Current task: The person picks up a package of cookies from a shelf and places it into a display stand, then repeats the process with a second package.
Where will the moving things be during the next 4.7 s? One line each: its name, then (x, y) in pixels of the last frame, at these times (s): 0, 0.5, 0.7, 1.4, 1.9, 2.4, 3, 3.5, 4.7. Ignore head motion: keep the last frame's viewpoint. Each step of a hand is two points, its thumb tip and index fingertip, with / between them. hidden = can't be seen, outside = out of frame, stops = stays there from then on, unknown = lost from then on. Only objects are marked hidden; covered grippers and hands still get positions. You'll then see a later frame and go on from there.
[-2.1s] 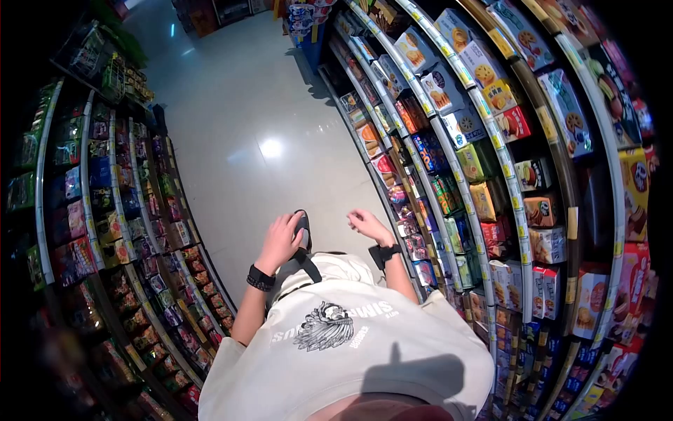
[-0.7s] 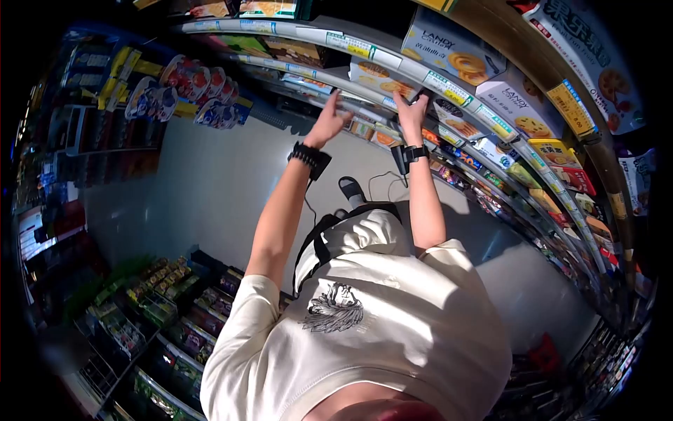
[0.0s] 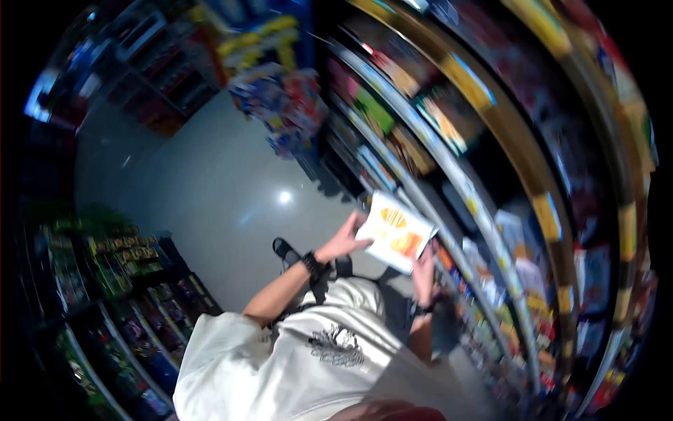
white and orange cookie package: (395, 232) (144, 223) (117, 220) (96, 113) (86, 85) (76, 91) (94, 49) (109, 15) (104, 38)
left hand: (372, 239)/(369, 220) (202, 243)/(194, 232) (179, 241)/(169, 234) (131, 163)/(130, 162) (117, 128)/(115, 127) (104, 115)/(104, 110) (117, 67)/(115, 63) (123, 41)/(120, 40) (117, 49)/(115, 44)
right hand: (412, 247)/(418, 235) (231, 209)/(233, 201) (197, 200)/(199, 195) (150, 131)/(155, 126) (134, 104)/(139, 95) (117, 95)/(122, 91) (131, 53)/(134, 51) (138, 28)/(141, 26) (136, 38)/(139, 33)

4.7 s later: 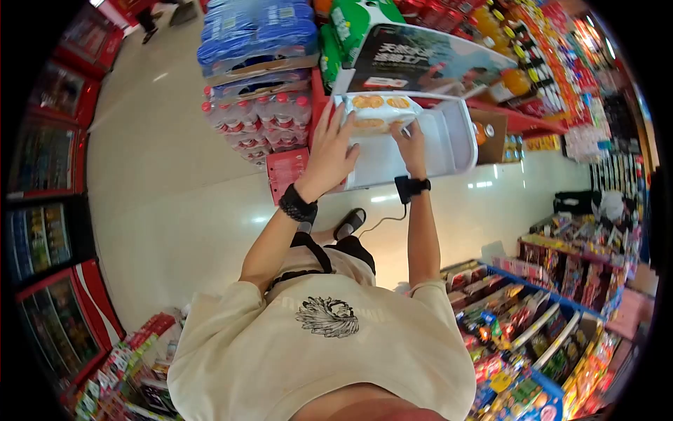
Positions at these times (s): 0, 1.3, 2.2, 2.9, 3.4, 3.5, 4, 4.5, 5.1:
left hand: (355, 143)/(353, 111) (370, 407)/(374, 406) outside outside outside outside (466, 418)/(468, 414) (467, 396)/(470, 392) outside/(467, 420)
right hand: (392, 123)/(399, 110) (367, 402)/(368, 399) outside outside outside outside outside (463, 416)/(463, 413) outside/(458, 419)

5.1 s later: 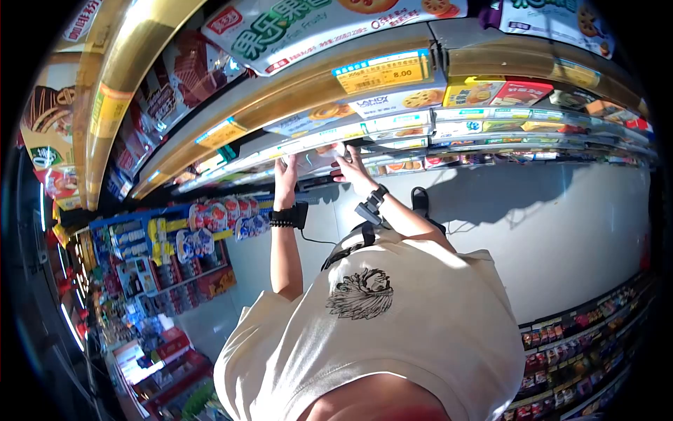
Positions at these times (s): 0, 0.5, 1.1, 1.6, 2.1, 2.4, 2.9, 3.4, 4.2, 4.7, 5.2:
white and orange cookie package: (317, 161) (329, 190) (311, 227) (304, 247) (286, 284) (264, 303) (218, 327) (203, 325) (200, 330) (187, 319) (175, 298)
left hand: (293, 150)/(293, 146) (299, 200)/(306, 193) (291, 241)/(296, 233) (289, 261)/(296, 256) (286, 299)/(290, 295) (266, 314)/(267, 313) (219, 342)/(221, 343) (203, 339)/(204, 338) (200, 340)/(200, 339) (184, 327)/(185, 328) (170, 307)/(171, 306)
right hand: (336, 153)/(343, 143) (348, 171)/(346, 159) (318, 208)/(317, 200) (304, 232)/(300, 221) (272, 276)/(266, 265) (251, 293)/(248, 287) (209, 318)/(207, 314) (197, 320)/(197, 315) (190, 328)/(191, 322) (179, 314)/(179, 311) (170, 293)/(170, 290)

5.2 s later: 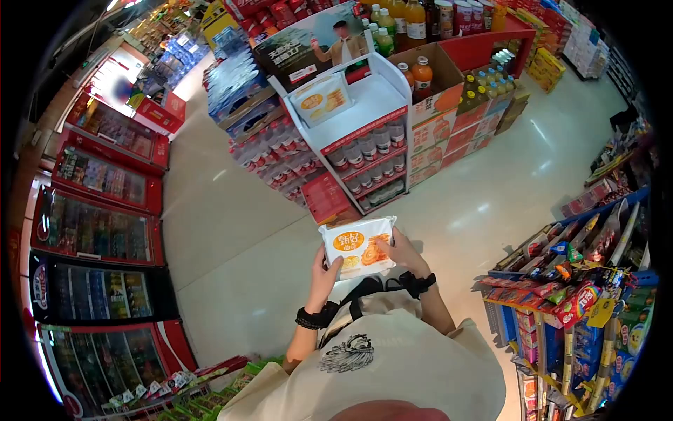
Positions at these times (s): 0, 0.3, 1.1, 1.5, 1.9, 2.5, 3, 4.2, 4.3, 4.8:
white and orange cookie package: (360, 247) (366, 214) (342, 107) (331, 108) (332, 111) (328, 113) (328, 113) hidden hidden hidden
left hand: (341, 256)/(331, 241) (343, 225)/(336, 211) (323, 117)/(308, 107) (321, 108)/(296, 101) (327, 110)/(302, 105) (340, 135)/(314, 129) (336, 238)/(319, 236) outside outside outside
right hand: (377, 240)/(377, 226) (383, 208)/(388, 195) (349, 102)/(355, 91) (344, 106)/(346, 96) (352, 101)/(350, 89) (345, 109)/(347, 92) (310, 112)/(306, 90) outside outside outside

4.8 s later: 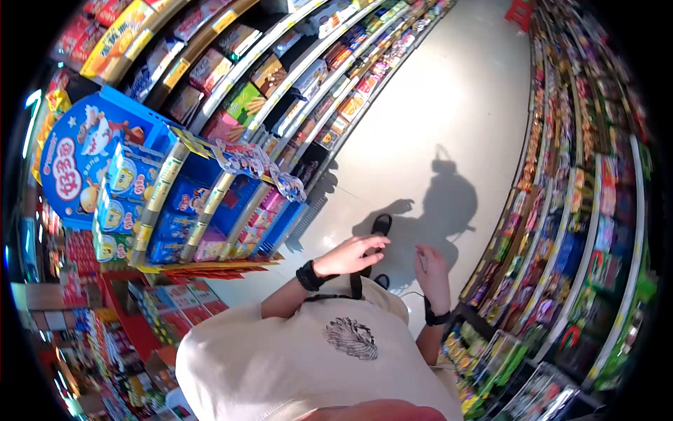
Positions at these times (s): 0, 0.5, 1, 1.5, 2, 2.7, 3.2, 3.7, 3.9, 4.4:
white and orange cookie package: hidden hidden hidden hidden hidden (342, 68) (413, 124) (456, 158) (447, 164) (385, 200)
left hand: (381, 254)/(388, 238) (361, 128)/(361, 114) (323, 93)/(316, 86) (287, 47)/(285, 49) (290, 48)/(287, 51) (347, 74)/(337, 81) (434, 135)/(423, 148) (476, 168)/(472, 181) (469, 170)/(463, 188) (408, 203)/(397, 233)
right hand: (418, 253)/(419, 244) (388, 125)/(386, 120) (330, 76)/(325, 74) (296, 41)/(294, 42) (299, 45)/(297, 47) (351, 58)/(346, 60) (404, 109)/(395, 114) (449, 145)/(441, 153) (436, 150)/(428, 157) (371, 194)/(363, 210)

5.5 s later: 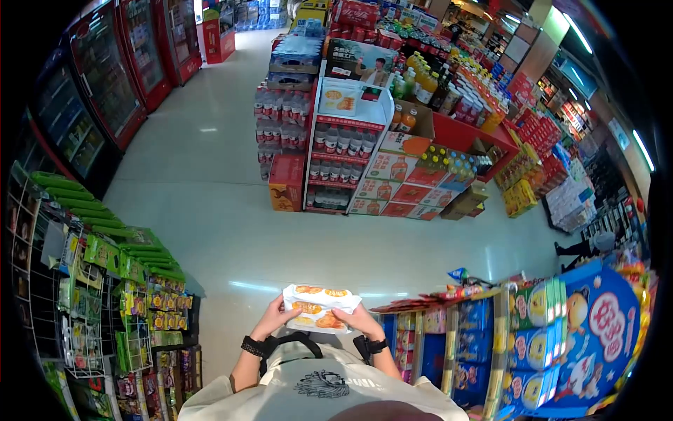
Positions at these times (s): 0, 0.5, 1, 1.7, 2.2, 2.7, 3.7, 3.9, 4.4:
white and orange cookie package: (320, 308) (326, 243) (341, 177) (350, 111) (345, 110) (347, 104) (338, 109) stops
left hand: (300, 308)/(297, 291) (309, 238)/(305, 227) (331, 168)/(325, 160) (335, 107)/(330, 93) (333, 102)/(324, 94) (334, 88)/(331, 77) (360, 127)/(371, 128) (356, 159)/(369, 161) (318, 256)/(328, 270)
right hand: (333, 307)/(331, 295) (337, 234)/(336, 226) (353, 169)/(351, 166) (360, 107)/(364, 98) (352, 112)/(353, 109) (348, 114)/(352, 111) (364, 146)/(373, 141) (354, 172)/(366, 170) (305, 272)/(313, 281)

